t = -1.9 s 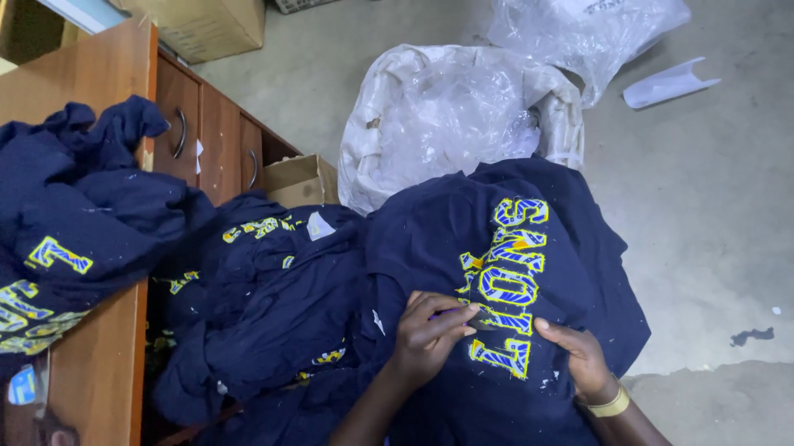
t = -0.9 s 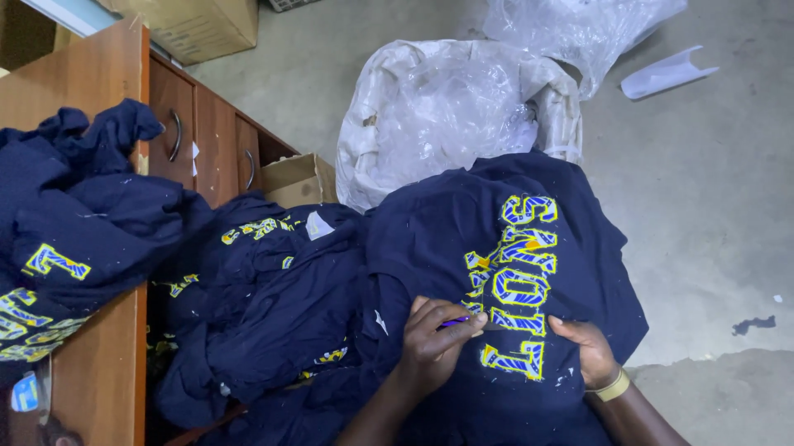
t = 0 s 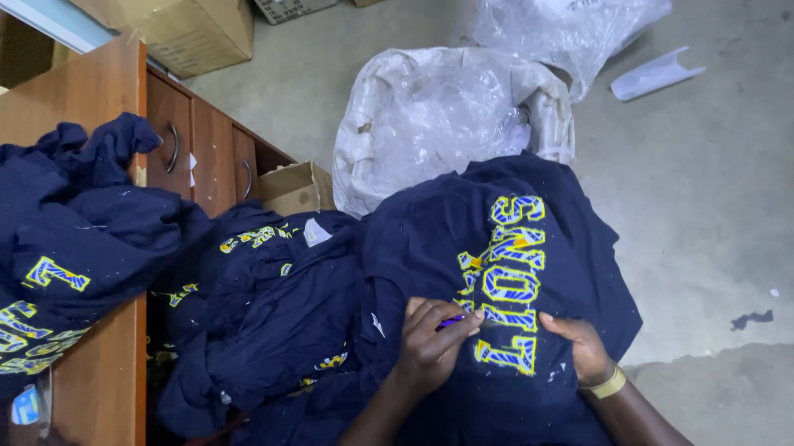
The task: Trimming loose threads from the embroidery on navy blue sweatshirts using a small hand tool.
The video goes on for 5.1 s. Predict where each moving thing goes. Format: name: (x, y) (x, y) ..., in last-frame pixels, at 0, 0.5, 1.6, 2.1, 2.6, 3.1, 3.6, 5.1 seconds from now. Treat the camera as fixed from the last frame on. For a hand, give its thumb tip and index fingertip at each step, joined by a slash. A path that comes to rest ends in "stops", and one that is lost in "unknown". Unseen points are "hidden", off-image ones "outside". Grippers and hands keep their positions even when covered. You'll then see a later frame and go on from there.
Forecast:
purple thread snips: (460, 321) (464, 326) (470, 350) (463, 346) (459, 342) (467, 340) (512, 404) (451, 363)
left hand: (475, 321)/(481, 315) (482, 337)/(486, 324) (475, 351)/(475, 328) (472, 350)/(470, 325) (470, 348)/(468, 323) (483, 354)/(487, 335) (521, 419)/(531, 398) (465, 360)/(447, 343)
right hand: (539, 316)/(508, 313) (541, 329)/(531, 310) outside (527, 445)/(526, 437) unknown

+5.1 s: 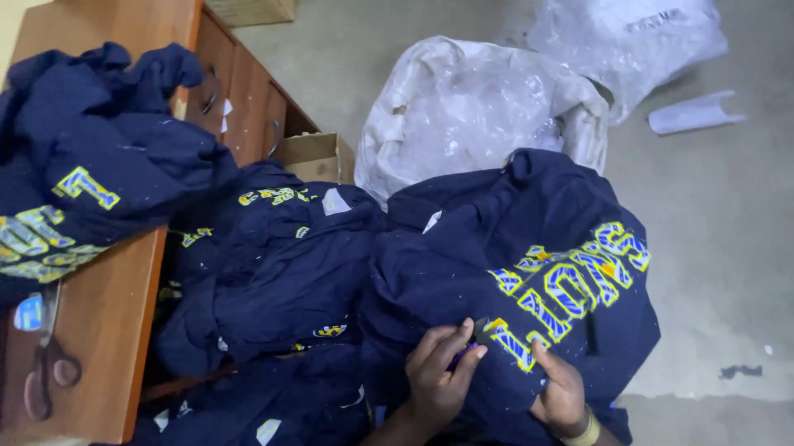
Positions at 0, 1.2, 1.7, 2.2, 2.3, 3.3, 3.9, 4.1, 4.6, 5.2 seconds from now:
purple thread snips: (469, 344) (470, 342) (470, 343) (469, 346) (467, 346) (468, 340) (462, 337) (466, 332) (472, 324) (479, 323)
left hand: (482, 344)/(469, 324) (477, 346)/(472, 324) (476, 348)/(471, 326) (474, 352)/(470, 332) (472, 351)/(467, 330) (477, 344)/(475, 324) (466, 341)/(467, 325) (473, 336)/(485, 328) (478, 328)/(493, 326) (483, 334)/(497, 324)
right hand: (537, 342)/(520, 337) (538, 339)/(519, 316) (538, 339)/(518, 318) (538, 339)/(517, 317) (539, 340)/(516, 316) (537, 341)/(516, 321) (520, 375)/(533, 343) (534, 378)/(527, 352) stops

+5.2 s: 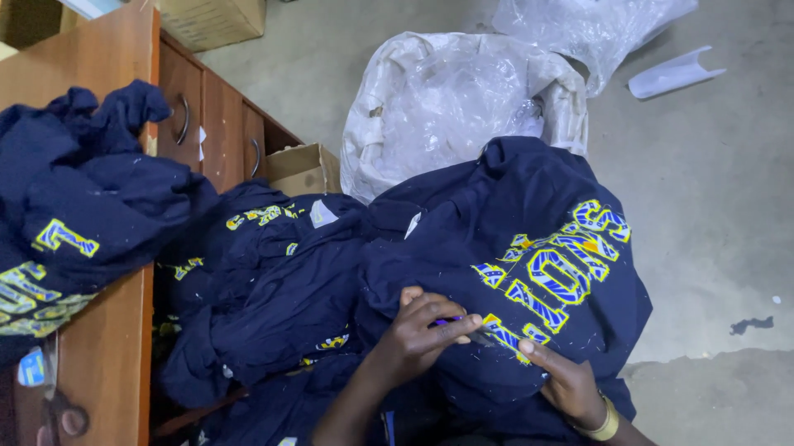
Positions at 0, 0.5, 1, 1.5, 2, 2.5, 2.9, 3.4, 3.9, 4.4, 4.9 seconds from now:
purple thread snips: (462, 325) (471, 329) (472, 327) (481, 329) (482, 330) (460, 321) (447, 315) (453, 318) (455, 318) (454, 322) (459, 317)
left hand: (469, 333)/(478, 323) (476, 332)/(492, 331) (475, 332)/(490, 329) (484, 333)/(506, 332) (488, 335)/(508, 332) (470, 328)/(476, 309) (460, 321)/(462, 306) (457, 321)/(472, 319) (456, 319)/(474, 319) (456, 322)/(473, 321) (459, 320)/(479, 321)
right hand: (536, 366)/(527, 348) (535, 366)/(524, 347) (528, 367)/(524, 343) (526, 366)/(528, 332) (532, 359)/(527, 332) (523, 367)/(532, 332) (537, 324)/(522, 306) (538, 328)/(520, 301) (538, 329)/(520, 304) (540, 334)/(525, 315) (539, 333)/(523, 316)

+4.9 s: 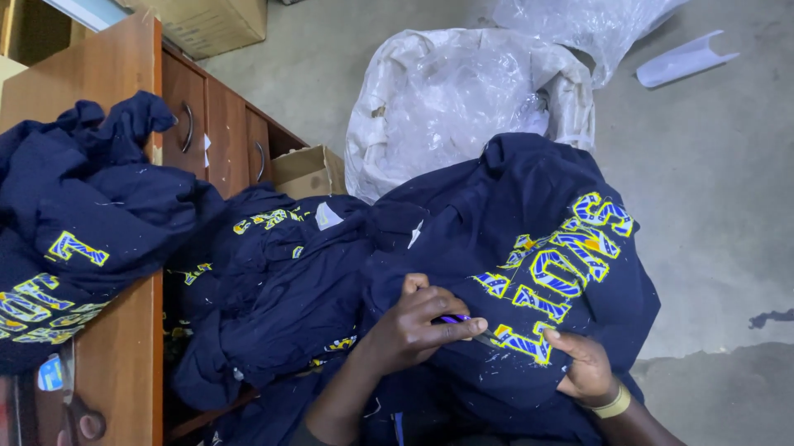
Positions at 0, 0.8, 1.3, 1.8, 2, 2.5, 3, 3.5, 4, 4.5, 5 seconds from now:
purple thread snips: (463, 322) (490, 320) (515, 323) (515, 319) (514, 318) (513, 309) (517, 312) (521, 315) (519, 308) (524, 310) (516, 305)
left hand: (463, 325)/(483, 326) (502, 332)/(511, 314) (514, 327)/(546, 325) (525, 328)/(545, 319) (517, 323)/(539, 318) (529, 324)/(542, 307) (535, 327)/(548, 313) (530, 327)/(544, 314) (530, 324)/(546, 315) (528, 315)/(551, 321) (528, 320)/(541, 306)
right hand: (547, 334)/(530, 317) (567, 341)/(571, 313) (574, 353)/(567, 326) (573, 330)/(570, 294) (569, 338)/(573, 302) (560, 359)/(563, 344) (554, 353)/(569, 311) (578, 342)/(572, 318) (568, 351)/(571, 318) (566, 353)/(570, 319) (570, 343)/(574, 300)

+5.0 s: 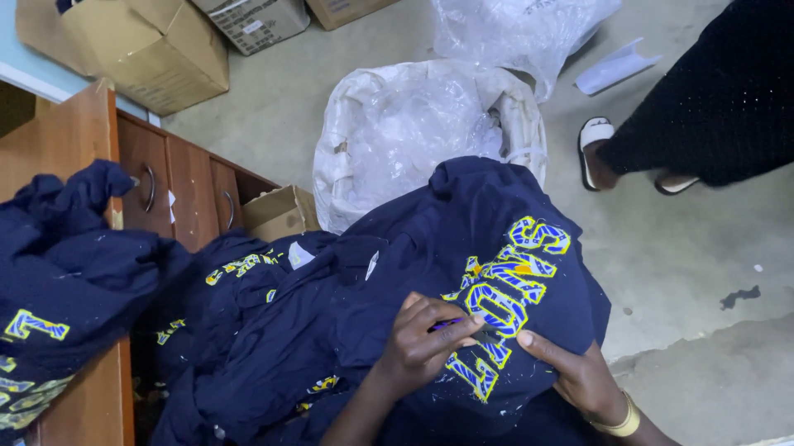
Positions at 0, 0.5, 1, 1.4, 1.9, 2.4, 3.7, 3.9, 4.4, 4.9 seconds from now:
purple thread snips: (459, 323) (463, 329) (481, 347) (487, 358) (487, 353) (480, 348) (478, 348) (468, 345) (466, 332) (465, 327)
left hand: (474, 336)/(480, 322) (479, 338)/(486, 328) (495, 355)/(493, 332) (497, 364)/(493, 337) (494, 358)/(489, 336) (488, 352)/(482, 328) (490, 353)/(482, 331) (484, 351)/(487, 333) (478, 340)/(481, 325) (479, 337)/(481, 322)
right hand: (524, 351)/(522, 309) (528, 358)/(528, 317) (540, 341)/(547, 305) (536, 337)/(541, 302) (536, 337)/(543, 305) (534, 339)/(547, 300) (534, 342)/(551, 301) (533, 357)/(541, 324) (536, 352)/(547, 314) (534, 352)/(542, 318)

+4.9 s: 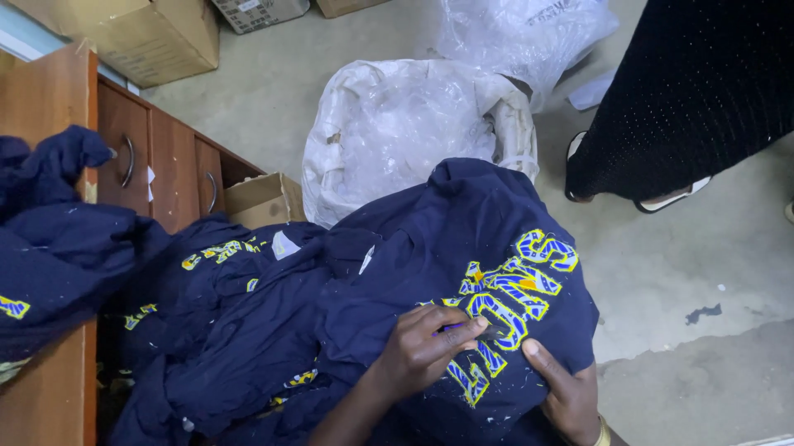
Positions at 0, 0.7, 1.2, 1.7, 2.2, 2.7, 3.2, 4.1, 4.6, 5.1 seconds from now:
purple thread snips: (465, 327) (460, 320) (429, 307) (441, 306) (426, 307) (453, 323) (510, 366) (487, 352) (485, 332) (423, 317)
left hand: (477, 338)/(483, 324) (473, 332)/(479, 312) (435, 312)/(439, 295) (454, 313)/(464, 307) (446, 315)/(457, 309) (467, 327)/(479, 324) (516, 373)/(504, 349) (495, 358)/(494, 338) (492, 332)/(505, 326) (426, 325)/(429, 301)
right hand: (525, 357)/(536, 323) (531, 345)/(524, 321) (518, 367)/(518, 356) (519, 364)/(513, 319) (509, 370)/(501, 347) (498, 358)/(507, 307) (557, 327)/(548, 299) (541, 342)/(544, 305) (537, 345)/(539, 304) (512, 284)/(497, 236)

